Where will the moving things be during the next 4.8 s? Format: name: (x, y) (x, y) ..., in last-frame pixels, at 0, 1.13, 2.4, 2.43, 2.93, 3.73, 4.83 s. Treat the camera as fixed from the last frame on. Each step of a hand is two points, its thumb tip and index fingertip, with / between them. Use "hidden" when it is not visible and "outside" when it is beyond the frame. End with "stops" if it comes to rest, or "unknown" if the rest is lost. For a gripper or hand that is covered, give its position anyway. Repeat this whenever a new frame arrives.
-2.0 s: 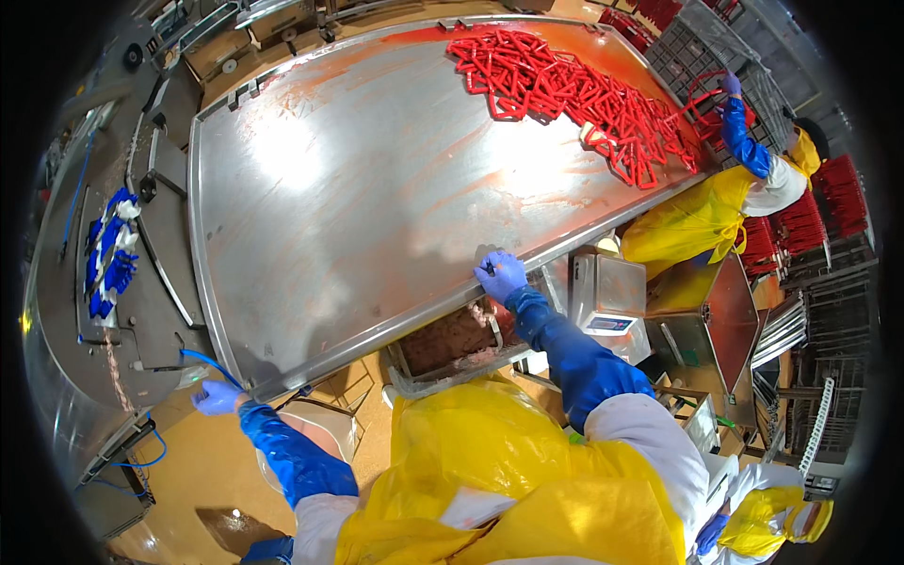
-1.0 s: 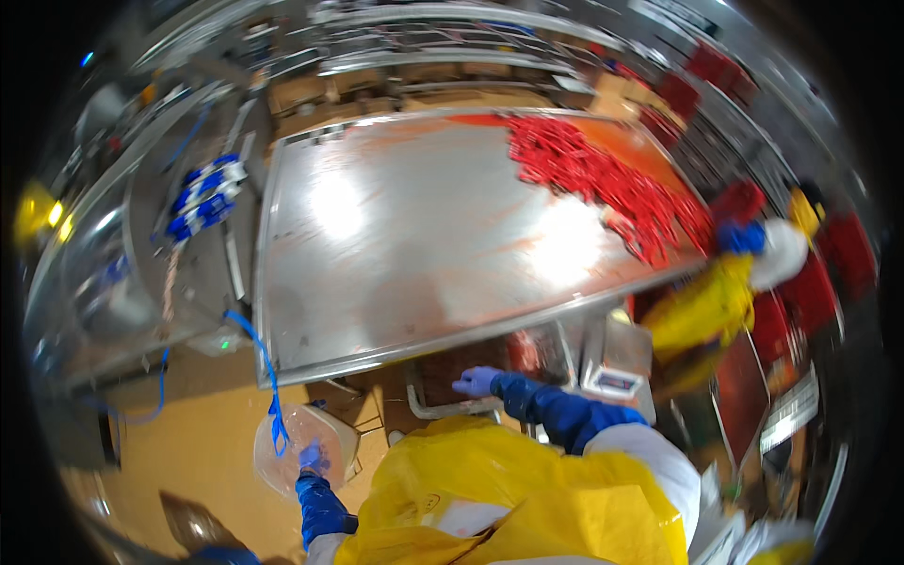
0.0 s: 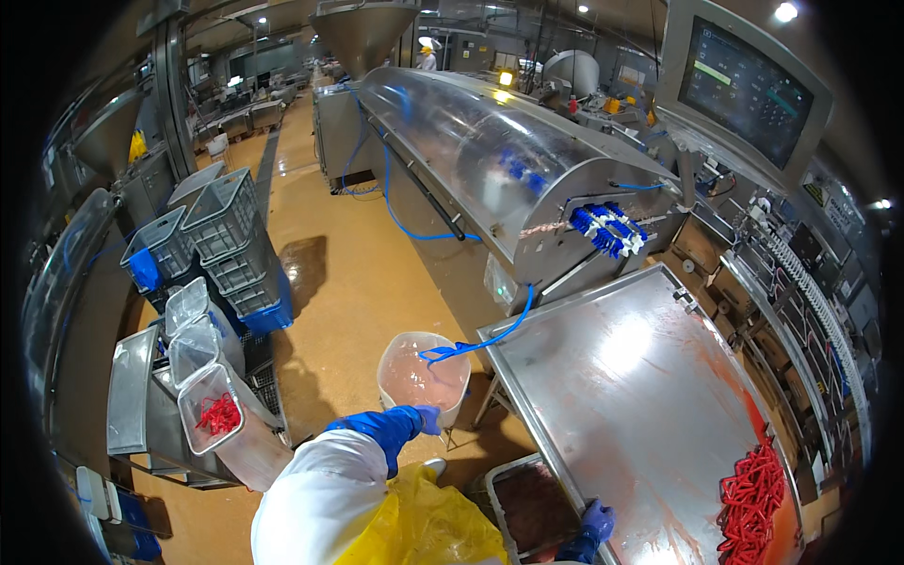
chain of red sausage links: hidden hidden (625, 380) (624, 371) (586, 360) (591, 369) (578, 421)
left hand: (441, 431)/(437, 415) (442, 433)/(440, 418) (430, 470)/(432, 466) (432, 470)/(433, 465) (556, 464)/(564, 454) (565, 487)/(571, 480) (568, 496)/(554, 500)
right hand: (599, 502)/(599, 513) (599, 510)/(599, 518) (615, 404)/(627, 404) (618, 409)/(628, 409) (596, 462)/(590, 472) (631, 491)/(623, 500) (561, 496)/(553, 500)

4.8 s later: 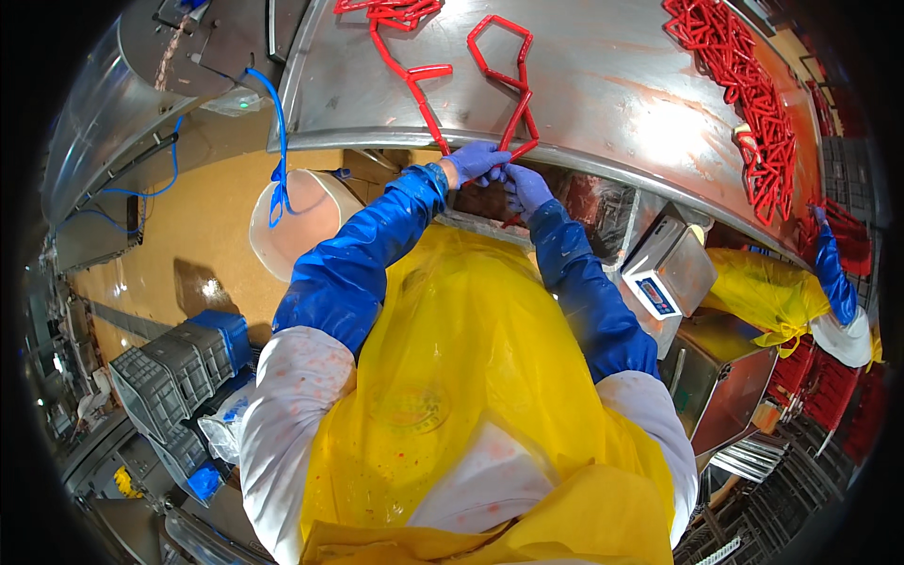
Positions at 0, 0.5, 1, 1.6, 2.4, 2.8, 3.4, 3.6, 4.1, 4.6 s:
chain of red sausage links: (431, 88) (429, 76) (431, 92) (426, 83) (435, 70) (435, 68) (413, 30) (392, 17) (402, 14) (426, 9)
left hand: (513, 156)/(507, 172) (510, 113)/(510, 128) (501, 165)/(501, 162) (480, 145)/(474, 148) (499, 141)/(502, 139) (473, 155)/(475, 150) (492, 144)/(491, 142) (511, 116)/(511, 110) (503, 122)/(505, 122) (473, 106)/(478, 117)
right hand: (507, 163)/(505, 175) (528, 151)/(522, 153) (523, 189)/(525, 193) (487, 213)/(487, 207) (512, 134)/(506, 146) (505, 147)/(496, 157) (498, 151)/(503, 147) (511, 110)/(501, 85) (496, 136)/(504, 124) (510, 197)/(511, 196)

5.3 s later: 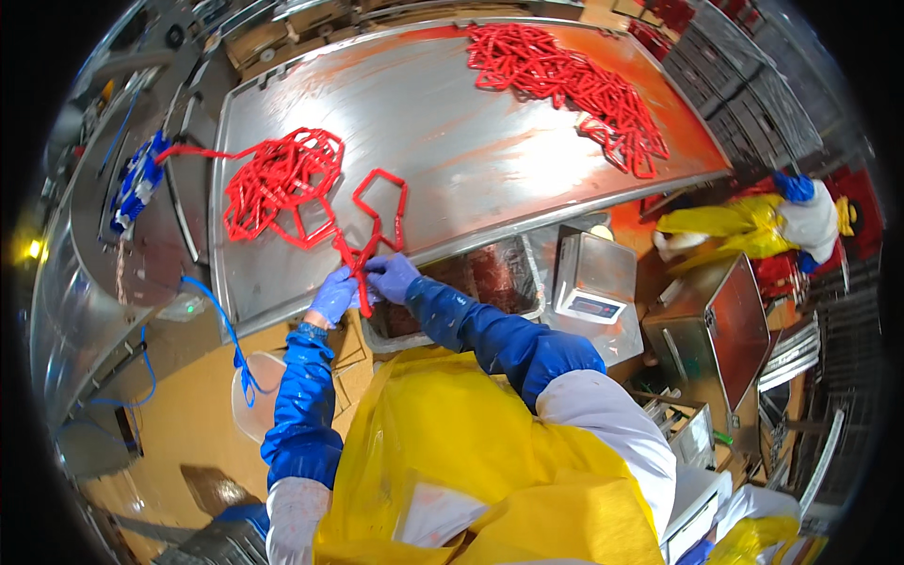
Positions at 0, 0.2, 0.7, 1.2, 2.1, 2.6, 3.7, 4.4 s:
chain of red sausage links: (297, 186) (291, 192) (290, 198) (281, 195) (293, 186) stops
left hand: (357, 280)/(368, 272) (358, 272)/(364, 272) (359, 267)/(367, 266) (316, 211)/(304, 201) (208, 291)/(206, 291) (228, 318)/(227, 315) (357, 322)/(348, 313) (368, 256)/(360, 267)
right hand: (367, 278)/(365, 273) (368, 282)/(364, 273) (371, 271)/(370, 260) (340, 163)/(341, 160) (204, 15)/outside unknown

